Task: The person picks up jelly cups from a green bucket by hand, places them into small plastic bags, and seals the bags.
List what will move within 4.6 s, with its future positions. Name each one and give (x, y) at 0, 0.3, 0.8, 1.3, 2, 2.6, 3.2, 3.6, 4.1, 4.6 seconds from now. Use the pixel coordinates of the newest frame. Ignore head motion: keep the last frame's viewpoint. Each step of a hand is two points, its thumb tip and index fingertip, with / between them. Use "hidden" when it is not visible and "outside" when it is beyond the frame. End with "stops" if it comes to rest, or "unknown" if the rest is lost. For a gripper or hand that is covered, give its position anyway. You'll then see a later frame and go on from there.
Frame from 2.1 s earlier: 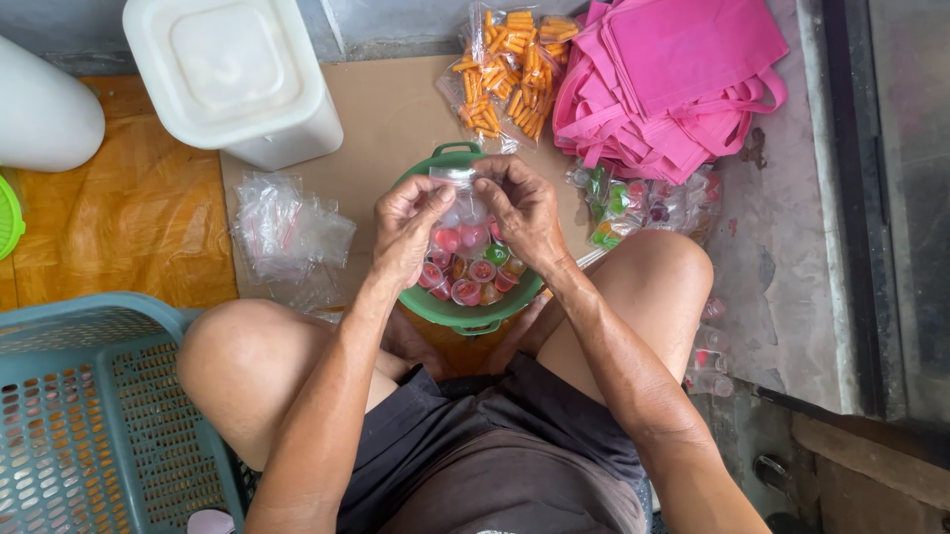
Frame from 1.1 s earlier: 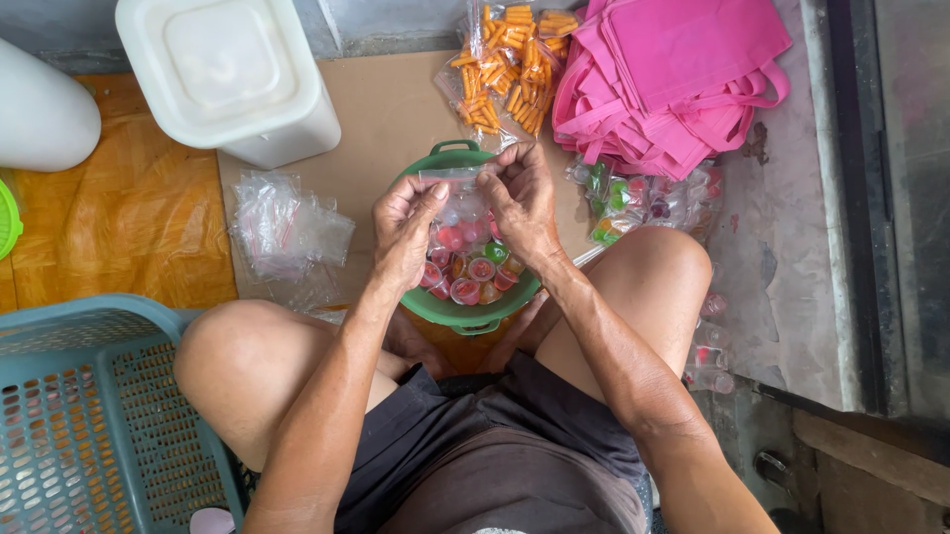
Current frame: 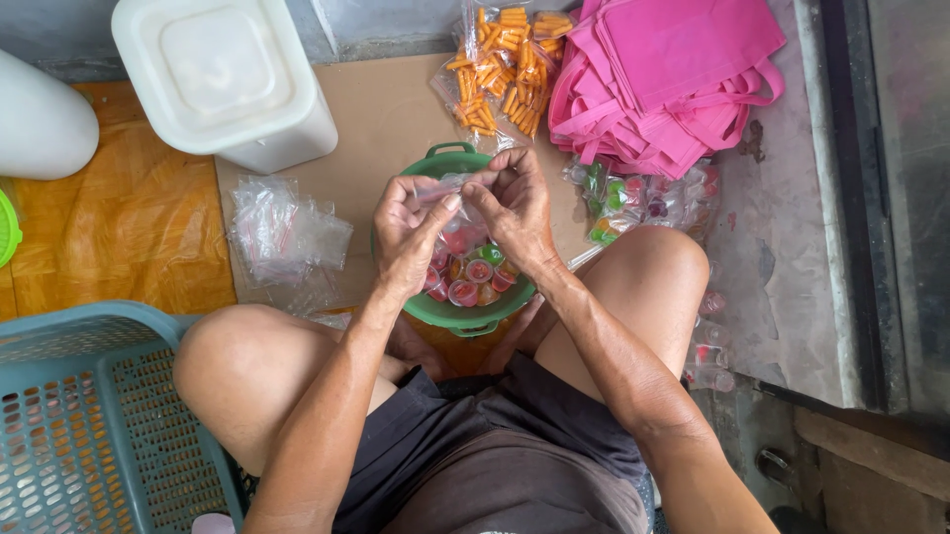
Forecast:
clear zip bag of pink jelly cups: (459, 217) (456, 213) (450, 206) (539, 148) (645, 205) hidden hidden hidden hidden hidden
small clear zip bag: hidden hidden hidden hidden hidden hidden (294, 227) (300, 228) (302, 150) (458, 206)
left hand: (458, 198)/(435, 183) (448, 196)/(419, 170) (426, 190)/(393, 164) (394, 170)/(371, 149) (383, 163)/(365, 155) (225, 150)/(216, 132) (314, 249)/(306, 249) (280, 237)/(286, 237) (291, 182)/(299, 177) (469, 237)/(432, 219)
right hand: (469, 189)/(491, 166) (462, 196)/(483, 174) (468, 184)/(496, 172) (587, 134)/(619, 145) (660, 218)/(660, 219) (771, 181)/(780, 182) (624, 207)/(633, 199) (584, 211)/(594, 188) (533, 188)/(506, 191) (478, 205)/(485, 180)

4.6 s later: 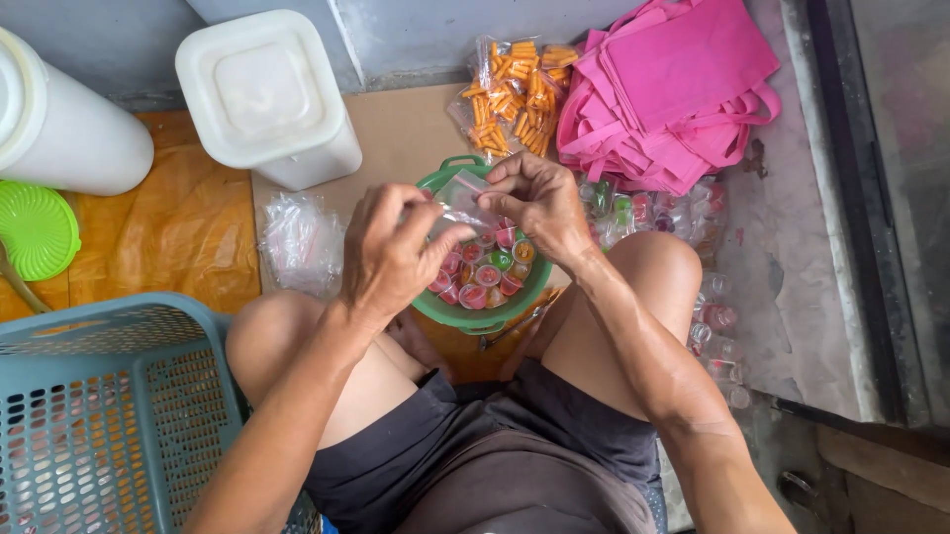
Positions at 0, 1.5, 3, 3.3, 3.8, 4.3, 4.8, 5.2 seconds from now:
small clear zip bag: (463, 203) (452, 164) (390, 169) (401, 173) (387, 164) (433, 168) (409, 174) (419, 174)
orange jelly cup: hidden hidden (465, 187) (452, 187) (415, 164) (448, 164) (421, 169) (438, 168)
left hand: (471, 226)/(438, 211) (434, 186)/(426, 161) (418, 175)/(422, 184) (446, 183)/(440, 179) (427, 178)/(405, 158) (449, 190)/(433, 157) (442, 180)/(424, 159) (442, 183)/(423, 162)
right hand: (482, 203)/(488, 180) (475, 183)/(451, 190) (459, 201)/(467, 180) (454, 200)/(454, 186) (458, 186)/(458, 181) (457, 181)/(462, 173) (459, 190)/(448, 174) (460, 185)/(458, 178)

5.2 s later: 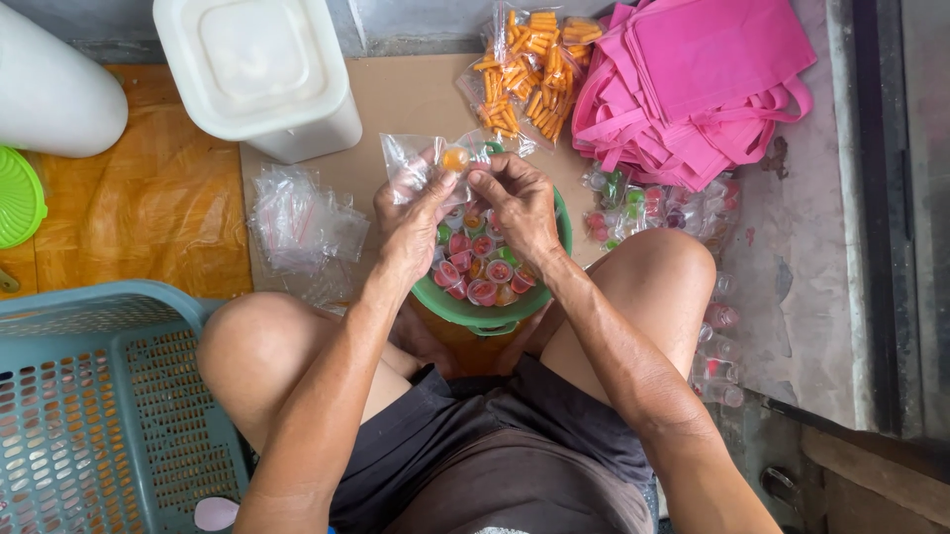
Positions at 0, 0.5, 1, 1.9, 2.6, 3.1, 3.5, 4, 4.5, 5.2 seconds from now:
small clear zip bag: (430, 163) (423, 171) (430, 170) (427, 173) (407, 162) (404, 166) (413, 166) (431, 167) stops
orange jelly cup: (453, 159) (441, 166) (452, 174) (425, 165) (392, 153) (389, 162) (400, 164) (416, 164) stops
orange jelly cup: hidden hidden hidden hidden hidden (442, 238) (483, 171) (453, 181) (446, 179) (424, 178)
left hand: (458, 177)/(435, 151) (450, 175)/(427, 152) (428, 167)/(393, 182) (454, 181)/(436, 169) (436, 164)/(393, 138) (426, 163)/(396, 154) (435, 162)/(404, 155) (462, 178)/(417, 154) (461, 176)/(418, 156) (453, 176)/(429, 155)
right hand: (475, 178)/(474, 171) (466, 186)/(465, 183) (468, 180)/(472, 187) (468, 199)/(454, 176) (422, 239)/(429, 233) (455, 244)/(443, 226) (487, 189)/(498, 157) (472, 193)/(470, 182) (460, 198)/(462, 180) (469, 208)/(443, 189)

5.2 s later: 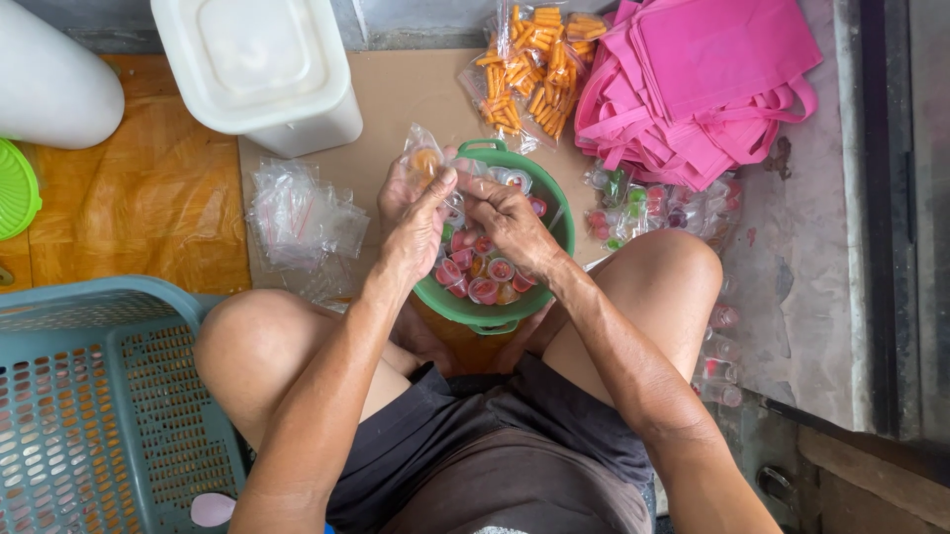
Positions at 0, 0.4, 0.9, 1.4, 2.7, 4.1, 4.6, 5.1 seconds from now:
small clear zip bag: (432, 163) (434, 159) (438, 164) (439, 168) (419, 167) stops
orange jelly cup: (423, 159) (412, 155) (412, 159) (415, 160) (391, 163) (388, 159) (394, 162) (396, 160)
orange jelly cup: (427, 174) hidden hidden hidden (401, 182) stops
pink jelly cup: hidden hidden hidden hidden (477, 213) (417, 158) (423, 160) (425, 162)
left hand: (456, 171)/(433, 150) (449, 165)/(426, 142) (446, 169)/(410, 144) (451, 179)/(419, 154) (439, 166)/(402, 152) (442, 165)/(397, 152) (444, 166)/(406, 159) (445, 165)/(406, 154)
right hand: (472, 204)/(446, 185) (467, 200)/(459, 180) (474, 189)/(467, 191) (465, 202)/(455, 194) (495, 213)/(488, 211) (458, 247)/(450, 243) (470, 246)/(462, 248) (502, 190)/(501, 197)

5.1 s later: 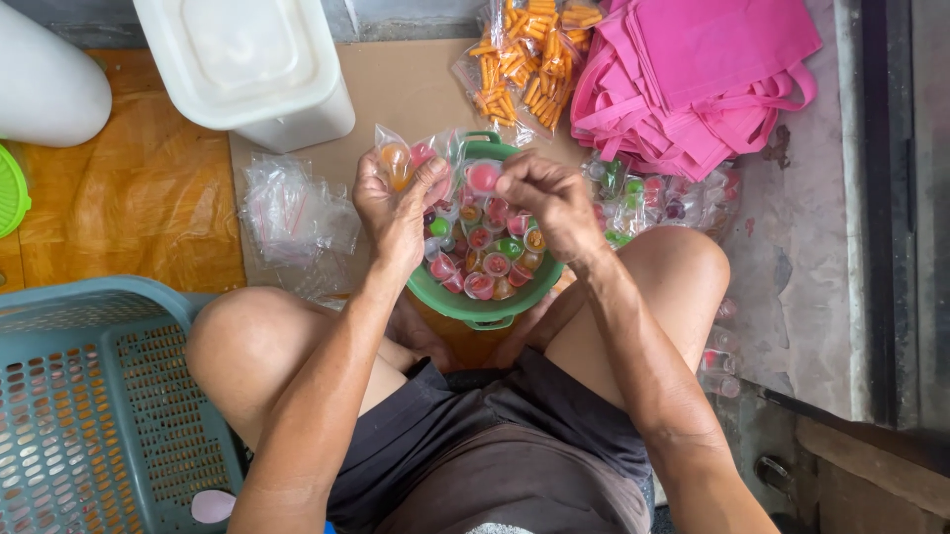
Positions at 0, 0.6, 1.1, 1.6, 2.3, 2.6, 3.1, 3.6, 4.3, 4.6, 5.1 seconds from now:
small clear zip bag: (416, 160) (437, 166) (429, 164) (435, 168) (465, 183) (466, 187) (471, 194) (477, 199) (478, 203) (475, 198) (473, 196)
orange jelly cup: (392, 154) (408, 155) (400, 158) (404, 161) (448, 214) (449, 217) (456, 220) (461, 223) (464, 225) (458, 220) hidden
orange jelly cup: (399, 178) (419, 182) (417, 182) (425, 187) (470, 212) (472, 213) (478, 216) (484, 218) (488, 222) (481, 218) hidden
pink jelly cup: (422, 156) (439, 161) (430, 158) (439, 164) (450, 192) (453, 195) (461, 201) (465, 203) (473, 210) (465, 203) hidden
pink jelly cup: (482, 177) (467, 185) (457, 188) (448, 186) (473, 187) (474, 187) (481, 192) (488, 195) (492, 203) (485, 195) hidden
left hand: (442, 159)/(402, 148) (462, 171)/(420, 150) (459, 170)/(414, 151) (422, 155)/(414, 155) (448, 160)/(453, 169) (454, 163)/(459, 171) (466, 168)/(470, 176) (473, 171)/(477, 180) (479, 180)/(481, 188) (468, 174)/(474, 174) (471, 186)/(447, 154)
right hand: (500, 185)/(499, 191) (476, 192)/(478, 194) (466, 185)/(468, 182) (458, 188)/(458, 183) (507, 164)/(511, 151) (506, 163)/(513, 153) (507, 161)/(524, 149) (504, 162)/(520, 149) (492, 171)/(512, 149) (505, 165)/(530, 144) (486, 179)/(509, 165)

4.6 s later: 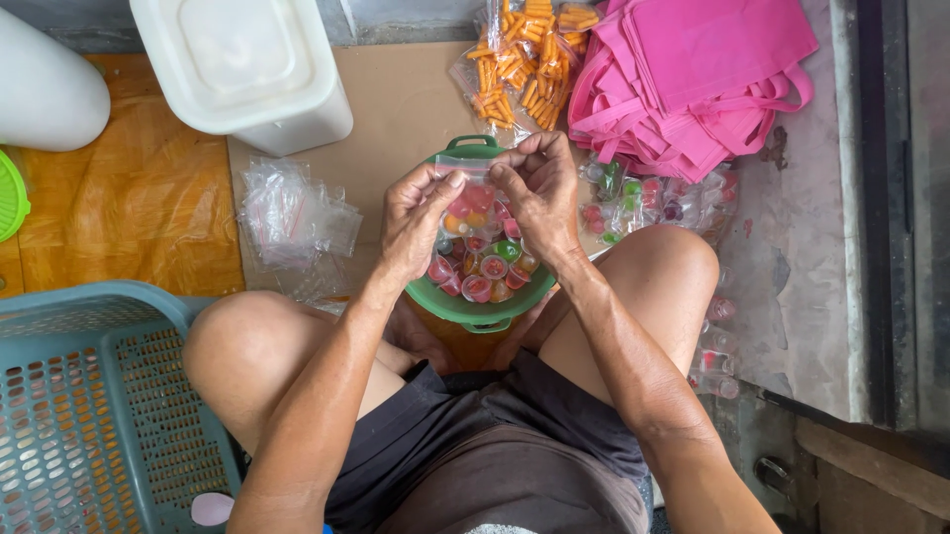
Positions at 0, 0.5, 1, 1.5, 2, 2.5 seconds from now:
left hand: (461, 176)/(468, 176) (465, 188)/(441, 157) (449, 183)/(424, 155) (437, 175)/(418, 157) (457, 181)/(443, 149) (453, 185)/(430, 151)
right hand: (499, 167)/(524, 146) (479, 181)/(502, 166) (493, 170)/(521, 162) (499, 167)/(528, 161) (471, 183)/(497, 165) (487, 171)/(519, 153)

